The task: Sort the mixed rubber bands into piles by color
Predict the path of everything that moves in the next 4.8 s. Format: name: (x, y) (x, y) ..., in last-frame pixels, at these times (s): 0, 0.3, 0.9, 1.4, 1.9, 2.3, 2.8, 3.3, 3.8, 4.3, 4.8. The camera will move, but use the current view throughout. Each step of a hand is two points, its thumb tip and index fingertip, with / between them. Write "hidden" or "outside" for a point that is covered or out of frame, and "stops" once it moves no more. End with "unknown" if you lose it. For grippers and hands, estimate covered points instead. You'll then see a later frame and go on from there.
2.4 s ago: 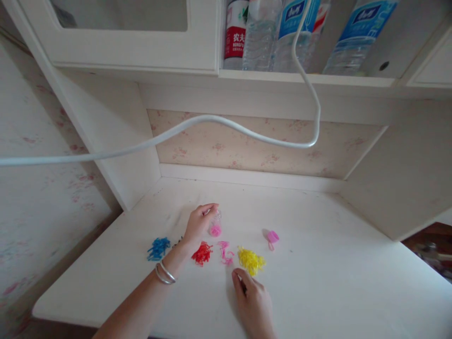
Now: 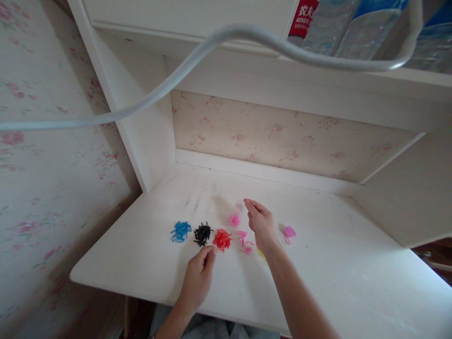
pink rubber band: hidden hidden (253, 245) (255, 253) (256, 258) (257, 257) (256, 256) (256, 256) (256, 252) (246, 202) hidden
pink rubber band: hidden hidden hidden hidden (246, 250) (243, 248) (237, 204) (244, 200) hidden hidden hidden
left hand: (215, 251)/(219, 252) (216, 251)/(220, 252) (224, 257)/(226, 262) (232, 258)/(235, 265) (243, 251)/(244, 253) (239, 248)/(241, 252) (235, 205)/(236, 207) (241, 199)/(244, 203) (227, 256)/(227, 262) (219, 258)/(221, 263) (219, 258)/(221, 265)
right hand: (246, 201)/(244, 201) (253, 215)/(250, 215) (256, 245)/(254, 248) (261, 254)/(254, 255) (262, 262)/(255, 260) (263, 262)/(257, 260) (260, 261)/(255, 260) (260, 260)/(254, 260) (260, 254)/(255, 253) (253, 204)/(249, 206) (250, 205)/(246, 206)

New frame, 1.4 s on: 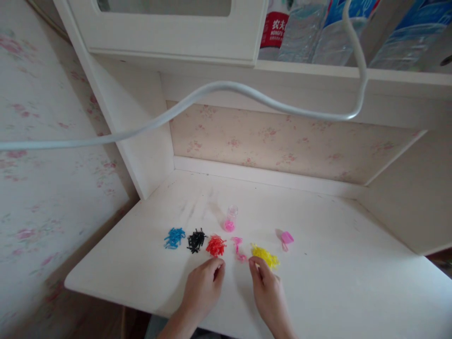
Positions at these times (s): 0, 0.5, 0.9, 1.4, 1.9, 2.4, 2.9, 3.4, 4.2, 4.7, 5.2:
pink rubber band: (248, 260) (249, 265) (250, 264) (249, 263) (249, 263) (249, 259) (237, 207) hidden hidden hidden hidden
pink rubber band: hidden (238, 257) (235, 254) (226, 209) (235, 205) hidden hidden hidden hidden hidden hidden
pink rubber band: hidden hidden hidden hidden hidden hidden hidden hidden (244, 256) (249, 256) (255, 254)
left hand: (223, 266)/(226, 273) (235, 258)/(237, 260) (231, 254)/(233, 259) (224, 210)/(226, 212) (232, 204)/(235, 208) (216, 263)/(218, 269) (208, 265)/(212, 270) (208, 265)/(211, 272) (216, 269)/(218, 278) (236, 253)/(238, 253) (236, 250)/(237, 250)
right hand: (253, 261)/(247, 262) (253, 269)/(248, 267) (256, 270)/(251, 268) (252, 268)/(249, 267) (252, 267)/(248, 267) (252, 260)/(248, 260) (243, 208)/(241, 211) (241, 210)/(238, 211) (247, 261)/(245, 262) (255, 259)/(250, 259) (258, 258)/(252, 258)

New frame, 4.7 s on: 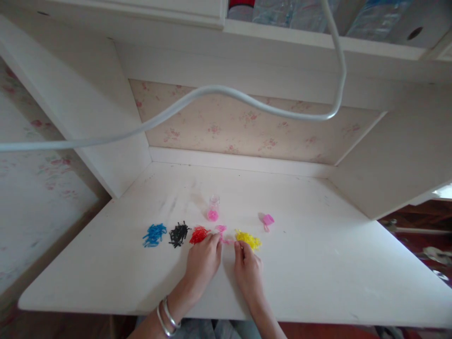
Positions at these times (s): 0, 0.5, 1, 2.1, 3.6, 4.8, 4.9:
pink rubber band: (232, 242) (238, 240) (238, 241) (239, 239) (218, 196) hidden hidden
pink rubber band: hidden (223, 236) (220, 233) (216, 195) hidden hidden hidden
left hand: (219, 242)/(221, 241) (220, 239)/(221, 238) (217, 239)/(219, 239) (214, 193)/(215, 193) (198, 262)/(205, 263) (204, 266)/(210, 271) (206, 262)/(211, 268)
right hand: (238, 245)/(234, 245) (241, 244)/(236, 244) (240, 243)/(235, 243) (240, 243)/(236, 244) (224, 193)/(223, 195) (230, 246)/(228, 244) (232, 247)/(229, 245)

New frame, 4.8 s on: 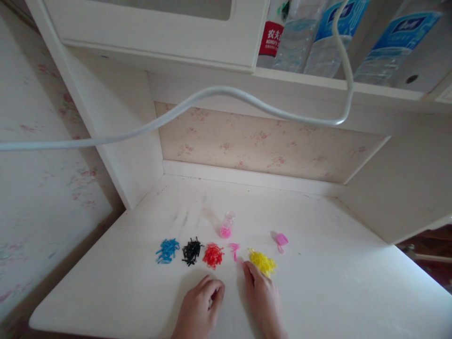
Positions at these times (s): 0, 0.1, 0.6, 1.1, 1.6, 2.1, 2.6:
pink rubber band: (242, 262) (243, 264) (251, 267) (256, 264) (257, 263) (246, 232) (229, 212)
pink rubber band: hidden hidden hidden (235, 257) (235, 259) (233, 273) (227, 274)
left hand: (221, 289)/(226, 295) (222, 284)/(227, 291) (234, 259)/(234, 258) (236, 259)/(235, 259) (235, 271)/(238, 269) (228, 277)/(233, 278) (225, 277)/(229, 275)
right hand: (245, 267)/(241, 265) (247, 268)/(243, 265) (254, 268)/(249, 266) (256, 266)/(250, 264) (256, 266)/(251, 264) (251, 232)/(246, 232) (234, 213)/(231, 214)

